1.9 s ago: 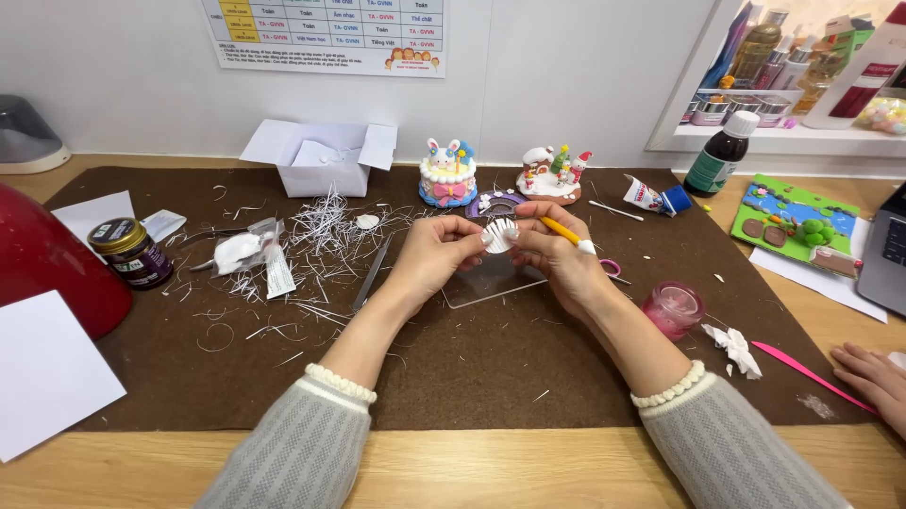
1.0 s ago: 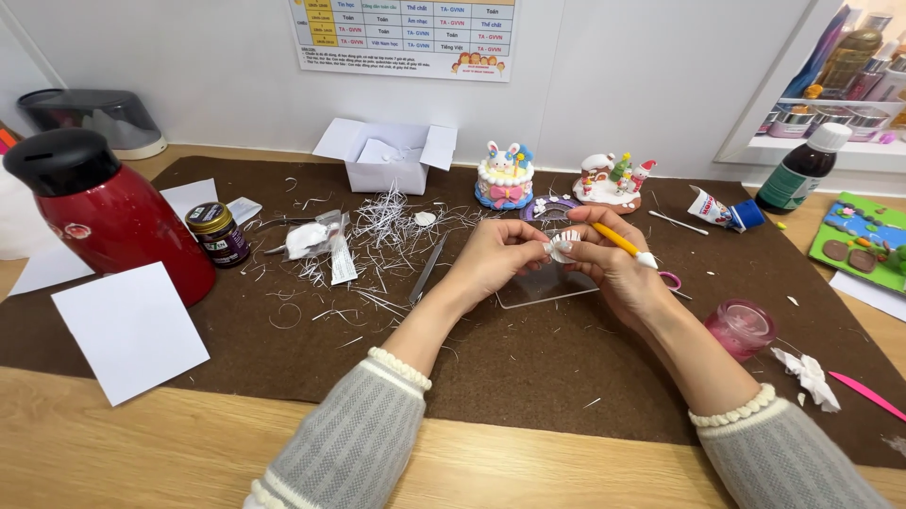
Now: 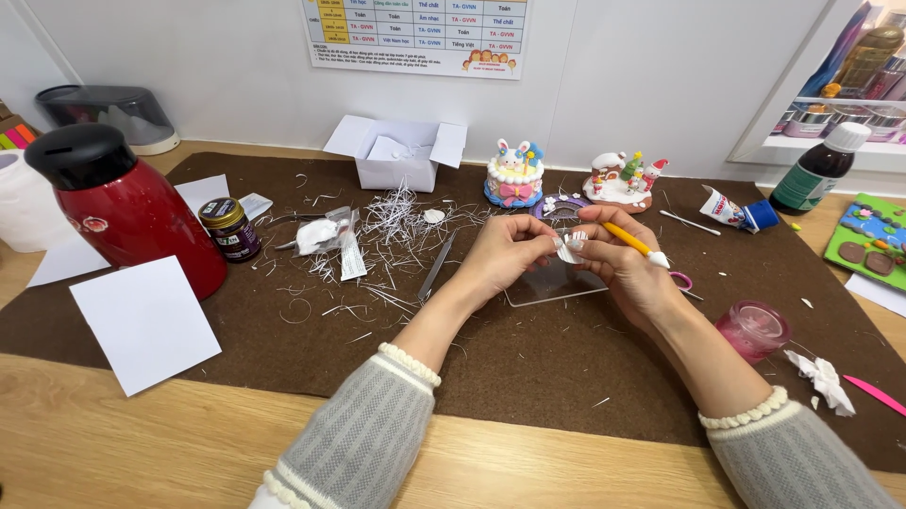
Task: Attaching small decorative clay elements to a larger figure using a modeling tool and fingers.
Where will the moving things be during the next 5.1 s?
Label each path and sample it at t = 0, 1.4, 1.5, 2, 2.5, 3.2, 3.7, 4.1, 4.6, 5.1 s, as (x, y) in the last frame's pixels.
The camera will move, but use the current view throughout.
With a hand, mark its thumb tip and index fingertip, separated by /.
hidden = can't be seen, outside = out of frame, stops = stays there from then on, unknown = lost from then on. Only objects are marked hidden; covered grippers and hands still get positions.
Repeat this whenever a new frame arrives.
right hand: (572, 247)/(579, 213) (571, 250)/(580, 213) (573, 249)/(580, 213) (571, 248)/(581, 211) (573, 249)/(582, 213) (585, 248)/(596, 205) (578, 247)/(587, 210) (572, 247)/(580, 212) (573, 246)/(583, 211) (577, 244)/(587, 208)

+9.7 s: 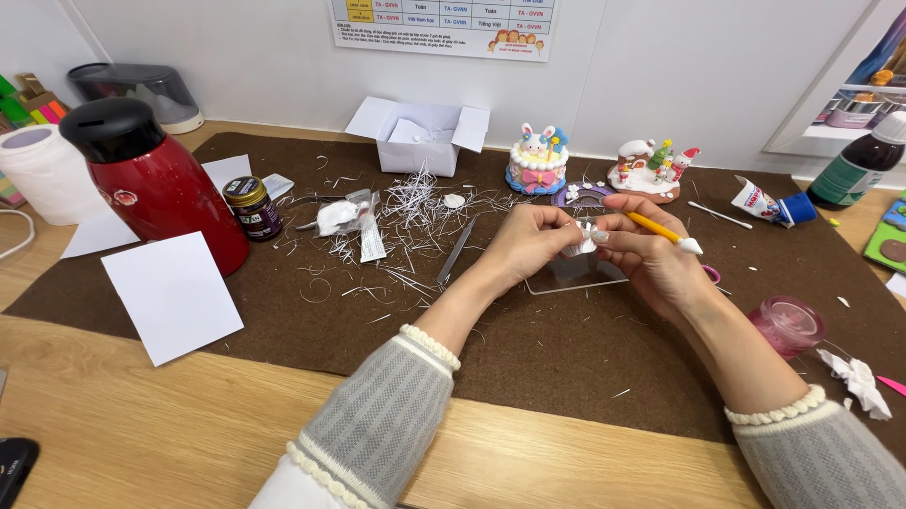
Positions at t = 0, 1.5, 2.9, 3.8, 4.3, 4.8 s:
left hand: (582, 235)/(582, 237) (580, 233)/(581, 232) (578, 226)/(576, 208) (579, 244)/(584, 215) stops

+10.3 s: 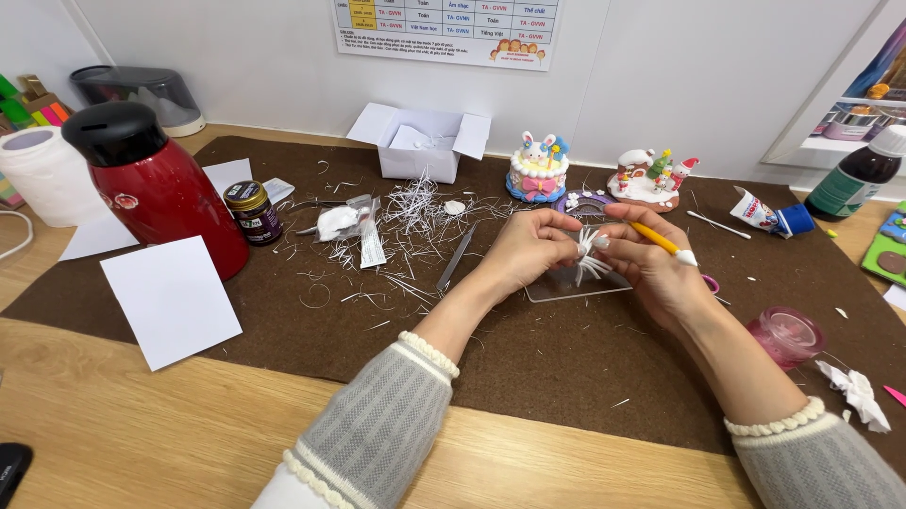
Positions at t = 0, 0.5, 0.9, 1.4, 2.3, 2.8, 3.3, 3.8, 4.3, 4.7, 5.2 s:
left hand: (578, 254)/(580, 229) (583, 253)/(586, 244) (581, 258)/(589, 252) (582, 260)/(586, 253) (584, 259)/(584, 256) (577, 260)/(581, 256) (577, 261)/(581, 256) (575, 262)/(580, 260) stops
right hand: (599, 244)/(608, 208) (612, 233)/(618, 205) (599, 243)/(598, 219) (598, 249)/(602, 216) (597, 251)/(598, 218) (596, 252)/(598, 216) (593, 255)/(595, 223) (601, 252)/(603, 219) (595, 255)/(594, 222) (601, 255)/(602, 220) (595, 259)/(594, 223)

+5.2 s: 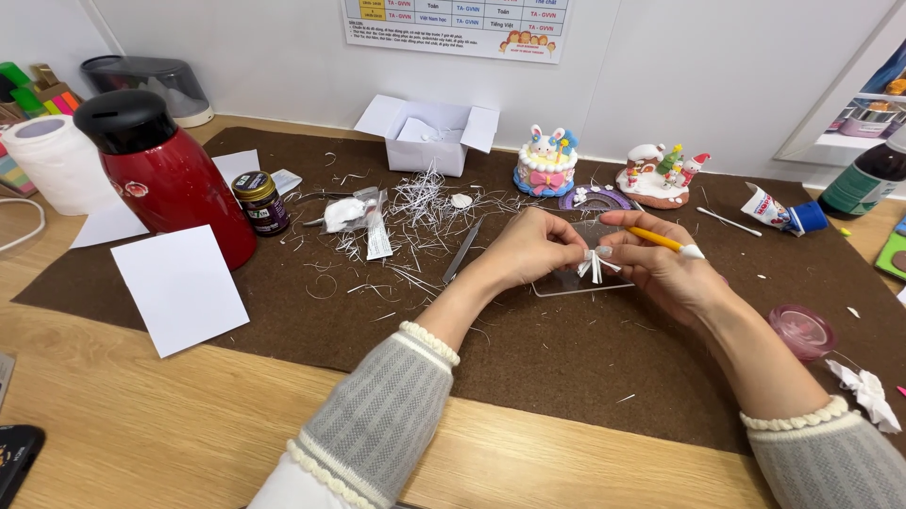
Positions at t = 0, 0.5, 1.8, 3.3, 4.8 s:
white fringed clay piece: (593, 263) (595, 261) (598, 260) (593, 258) (606, 228)
yellow modeling tool with white tip: (661, 240) (662, 240) (682, 238) (667, 241) (680, 239)
left hand: (580, 258)/(584, 257) (586, 254)/(592, 254) (589, 254)/(591, 254) (588, 250)/(587, 255) (590, 229)/(591, 236)
right hand: (603, 254)/(602, 218) (604, 255)/(605, 215) (608, 243)/(615, 212) (600, 247)/(610, 214) (616, 230)/(605, 215)

